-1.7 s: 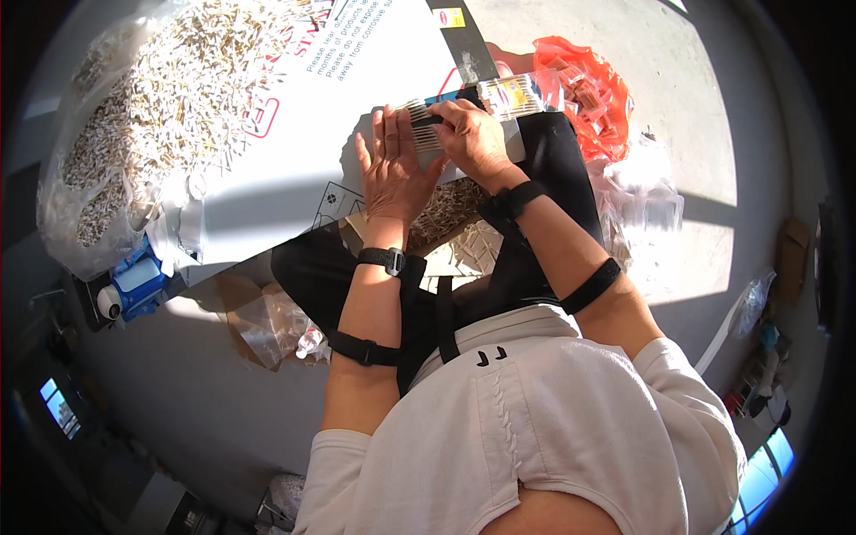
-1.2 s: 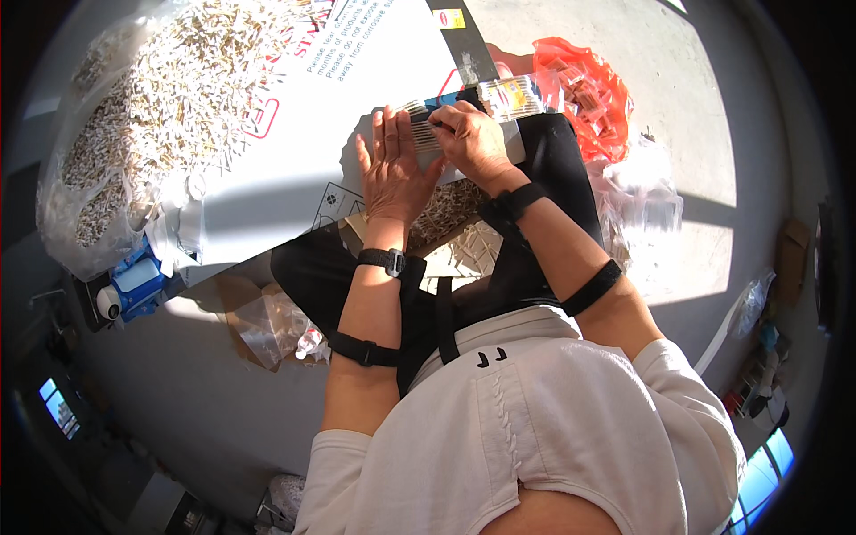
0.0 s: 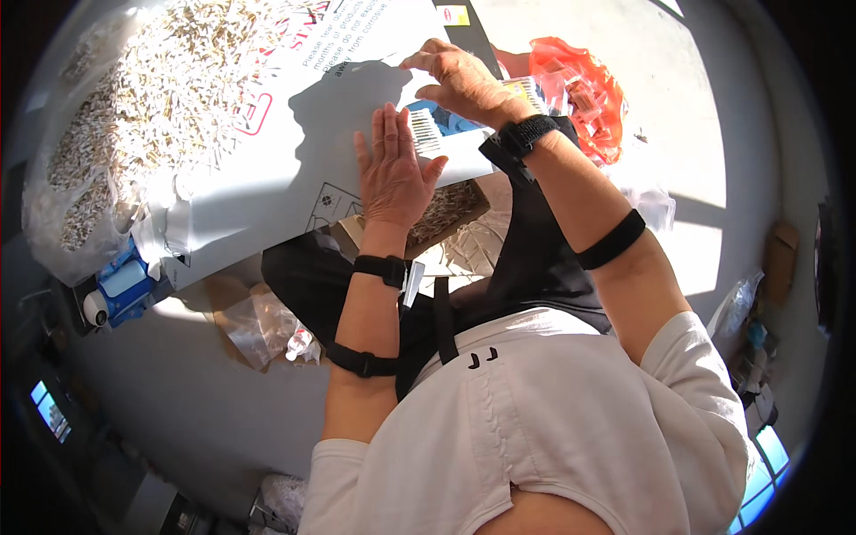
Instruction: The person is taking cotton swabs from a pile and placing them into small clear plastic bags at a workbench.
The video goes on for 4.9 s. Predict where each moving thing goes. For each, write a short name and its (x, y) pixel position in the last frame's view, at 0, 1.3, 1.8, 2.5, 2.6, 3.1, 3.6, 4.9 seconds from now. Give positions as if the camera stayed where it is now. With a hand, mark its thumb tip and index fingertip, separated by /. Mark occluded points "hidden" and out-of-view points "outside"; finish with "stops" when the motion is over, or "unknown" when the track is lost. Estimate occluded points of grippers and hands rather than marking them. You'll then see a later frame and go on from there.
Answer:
bunch of cotton swabs: (423, 130) (431, 118) (448, 113) (472, 107) (480, 105) (501, 103) (496, 101) (520, 98)
left hand: (444, 157)/(403, 109) (451, 141)/(407, 99) unknown
right hand: (421, 89)/(406, 65) (500, 110)/(501, 73) (501, 107)/(497, 75) (546, 75)/(541, 63) (540, 73)/(530, 60) (525, 78)/(509, 68) (524, 97)/(517, 80) (522, 85)/(517, 71)

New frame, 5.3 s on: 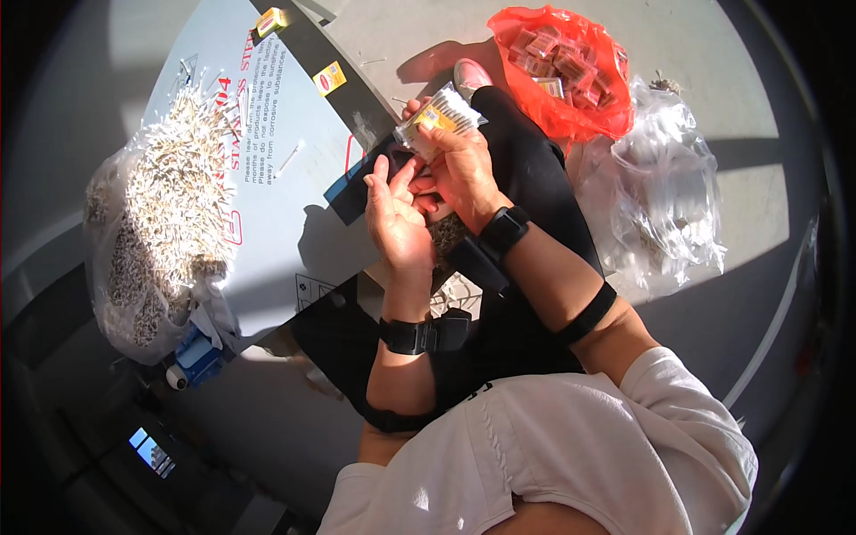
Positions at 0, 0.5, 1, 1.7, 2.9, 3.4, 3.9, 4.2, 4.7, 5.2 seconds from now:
small clear plastic bag with yellow label: (439, 124) (436, 126) (459, 104) (399, 230) (376, 219) (372, 224) (367, 231) (366, 229) (372, 232) (374, 228)
bunch of cotton swabs: (439, 124) (436, 126) (459, 104) (399, 230) (377, 222) (373, 226) (368, 233) (367, 231) (374, 235) (375, 230)
left hand: (363, 176)/(389, 156) (342, 167)/(377, 146) (372, 159)/(383, 144) (378, 250)/(372, 250) (385, 243)/(375, 220) (381, 240)/(371, 230) (366, 236)/(358, 238) (365, 231)/(353, 240) (366, 228)/(361, 227) (372, 223)/(365, 229)
right hand: (423, 123)/(423, 101) (435, 105)/(432, 91) (458, 87)/(460, 71) (395, 210)/(381, 204) (389, 217)/(377, 201) (391, 221)/(378, 214) (386, 228)/(379, 225) (381, 227)/(380, 224) (382, 221)/(381, 219) (383, 226)/(385, 217)

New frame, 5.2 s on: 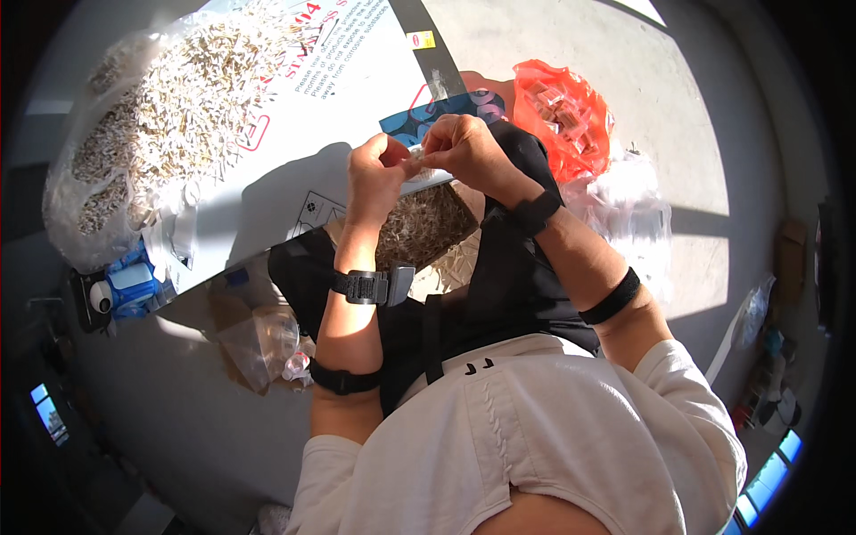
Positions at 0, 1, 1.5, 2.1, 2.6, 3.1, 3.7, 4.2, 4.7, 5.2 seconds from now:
left hand: (417, 159)/(409, 161) (415, 176)/(412, 164) (410, 175)/(403, 164) (410, 176)/(403, 159) (407, 169)/(403, 161) (403, 162)/(399, 162) (405, 170)/(405, 160) (403, 158)/(395, 163) (393, 166)/(390, 166) (416, 172)/(395, 177)
right hand: (426, 165)/(432, 157) (429, 170)/(425, 166) (428, 171)/(421, 164) (412, 169)/(410, 163) (415, 175)/(405, 166) (424, 160)/(429, 155) (423, 166)/(425, 150) (421, 159)/(430, 155) (418, 167)/(424, 160) (411, 176)/(431, 164)

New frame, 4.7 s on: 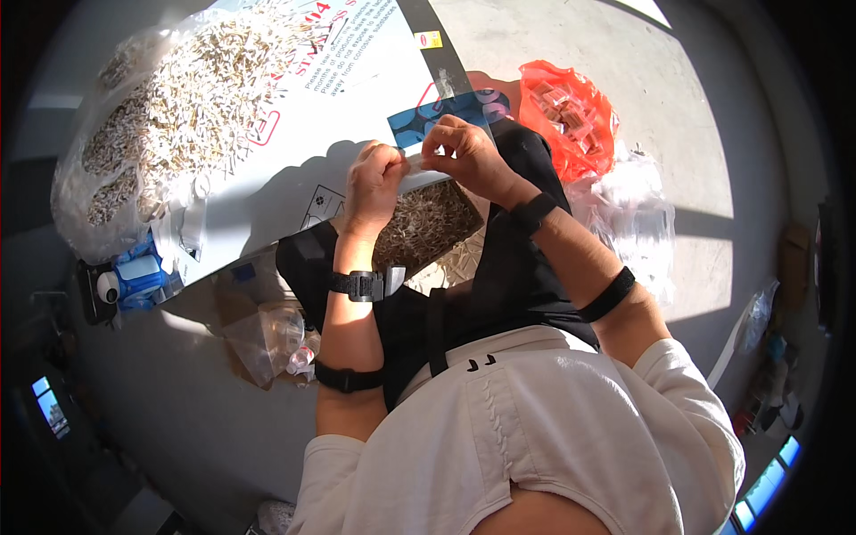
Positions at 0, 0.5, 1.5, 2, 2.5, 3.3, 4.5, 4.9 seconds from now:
left hand: (401, 162)/(398, 162) (424, 168)/(404, 173) (397, 160)/(393, 156) (392, 160)/(392, 159) (400, 160)/(398, 157) (403, 154)/(400, 149) (404, 152)/(400, 150) (412, 151)/(406, 150)
right hand: (426, 163)/(432, 156) (419, 172)/(439, 160) (425, 153)/(432, 150) (423, 154)/(432, 148) (425, 154)/(432, 148) (439, 147)/(438, 139) (429, 145)/(433, 142) (430, 148)/(434, 146)

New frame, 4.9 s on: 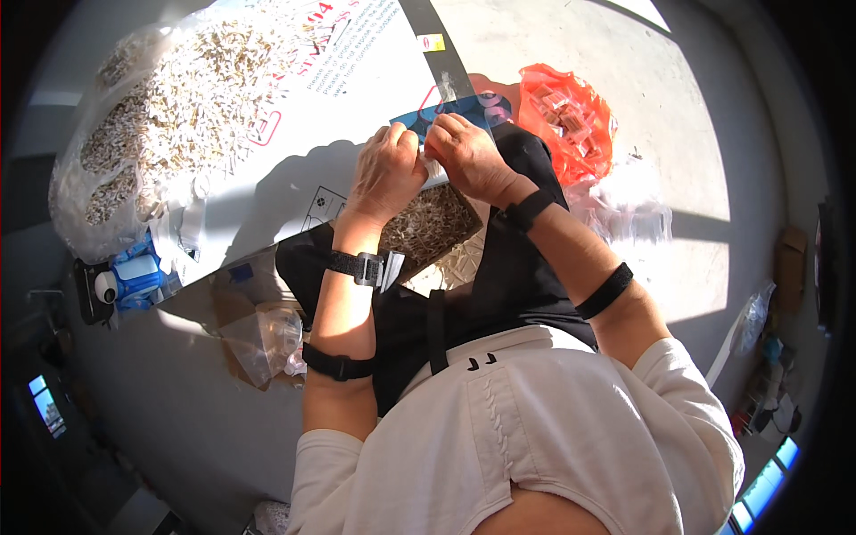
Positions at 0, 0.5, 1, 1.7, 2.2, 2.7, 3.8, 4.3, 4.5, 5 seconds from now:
small clear plastic bag with yellow label: (431, 163) (413, 157) (425, 165) (397, 166) (427, 255) (439, 281) (426, 293) (442, 286) (447, 292) (439, 301)
bunch of cotton swabs: (431, 166) (413, 157) (406, 160) (397, 166) (427, 255) (439, 281) (426, 293) (442, 286) (447, 292) (439, 301)
left hand: (413, 154)/(407, 153) (387, 174)/(388, 159) (442, 132)/(421, 94) (396, 139)/(398, 142) (468, 279)/(435, 232) (500, 294)/(467, 264) (464, 303)/(434, 283) (463, 302)/(463, 297) (460, 309)/(470, 299) (473, 330)/(446, 291)
right hand: (431, 152)/(436, 149) (436, 171)/(437, 167) (438, 184)/(440, 182) (430, 188)/(434, 180) (443, 275)/(430, 237) (447, 284)/(434, 250) (443, 299)/(425, 263) (442, 296)/(421, 260) (445, 296)/(425, 260) (441, 290)/(421, 257)

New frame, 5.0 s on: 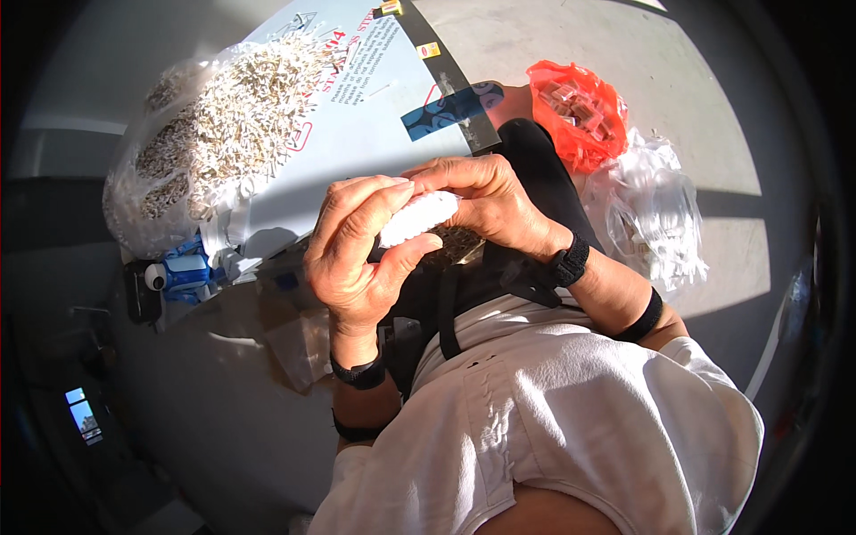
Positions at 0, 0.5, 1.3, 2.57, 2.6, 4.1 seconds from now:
small clear plastic bag with yellow label: (417, 217) (413, 221) (423, 200) (413, 205) (413, 204) (419, 148)
bunch of cotton swabs: (417, 217) (413, 221) (424, 208) (413, 207) (413, 207) (419, 149)
left hand: (446, 236)/(406, 187) (455, 229)/(418, 183) (411, 215)/(423, 176) (445, 210)/(413, 183) (446, 209)/(415, 183) (423, 155)/(415, 143)
right hand: (426, 218)/(405, 190) (424, 216)/(405, 190) (434, 167)/(415, 166) (433, 210)/(416, 178) (433, 211)/(416, 178) (424, 147)/(419, 140)

